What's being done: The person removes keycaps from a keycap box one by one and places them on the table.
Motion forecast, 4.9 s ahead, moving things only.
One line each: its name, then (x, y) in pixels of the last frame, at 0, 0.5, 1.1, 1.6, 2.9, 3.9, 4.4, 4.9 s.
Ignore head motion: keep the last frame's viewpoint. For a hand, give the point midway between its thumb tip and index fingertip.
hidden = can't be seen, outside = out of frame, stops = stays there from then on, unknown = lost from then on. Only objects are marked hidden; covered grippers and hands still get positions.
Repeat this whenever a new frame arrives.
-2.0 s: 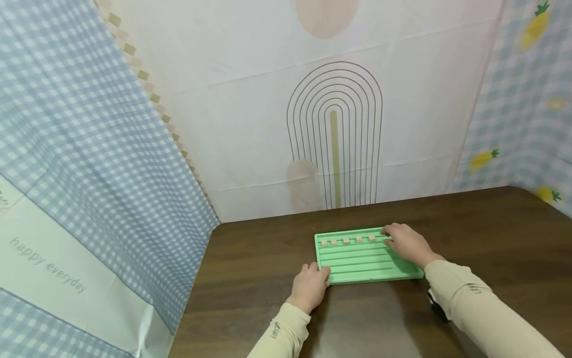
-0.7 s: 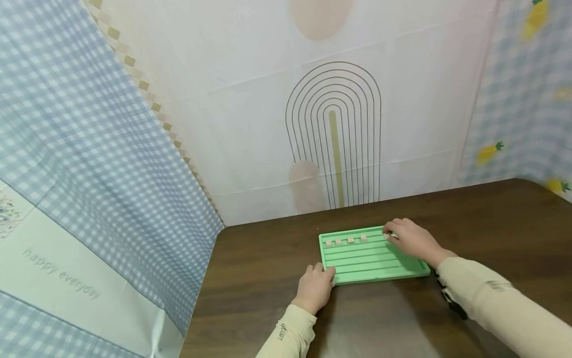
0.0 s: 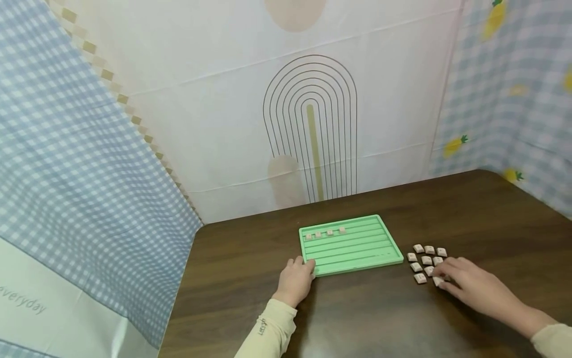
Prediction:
pale pink keycap: (342, 230) (342, 230) (342, 230) (341, 230) (420, 272) (428, 285) stops
right hand: (434, 280) (431, 280) (360, 229) (340, 230) (418, 272) (404, 251) (345, 225) (331, 229)

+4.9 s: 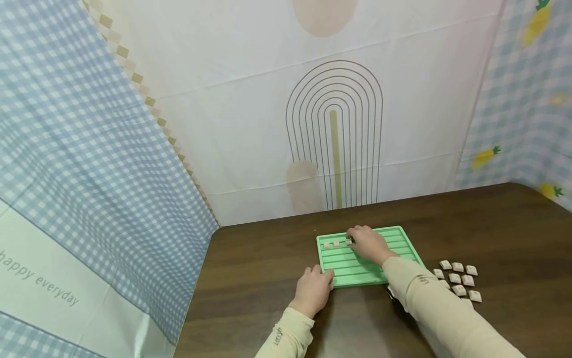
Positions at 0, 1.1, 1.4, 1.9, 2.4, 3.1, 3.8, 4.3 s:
pale pink keycap: (349, 242) (365, 240) (404, 267) (433, 297) (436, 298) hidden hidden hidden
right hand: (350, 242) (367, 242) (402, 268) (434, 298) (432, 291) (355, 247) (336, 244) (342, 241)

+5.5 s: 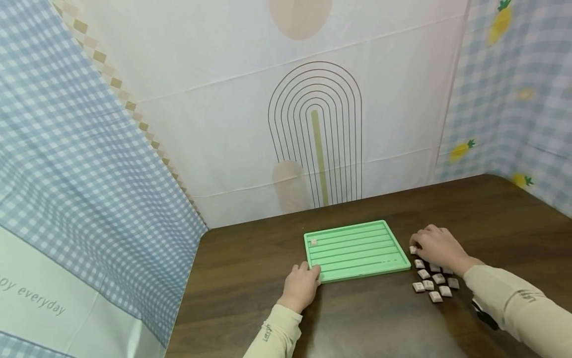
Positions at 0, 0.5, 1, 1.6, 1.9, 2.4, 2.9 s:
pale pink keycap: (314, 242) (314, 242) (314, 242) (311, 241) (312, 242) (322, 234) (395, 219)
right hand: (414, 249) (408, 240) (356, 231) (313, 241) (313, 242) (323, 233) (386, 218)

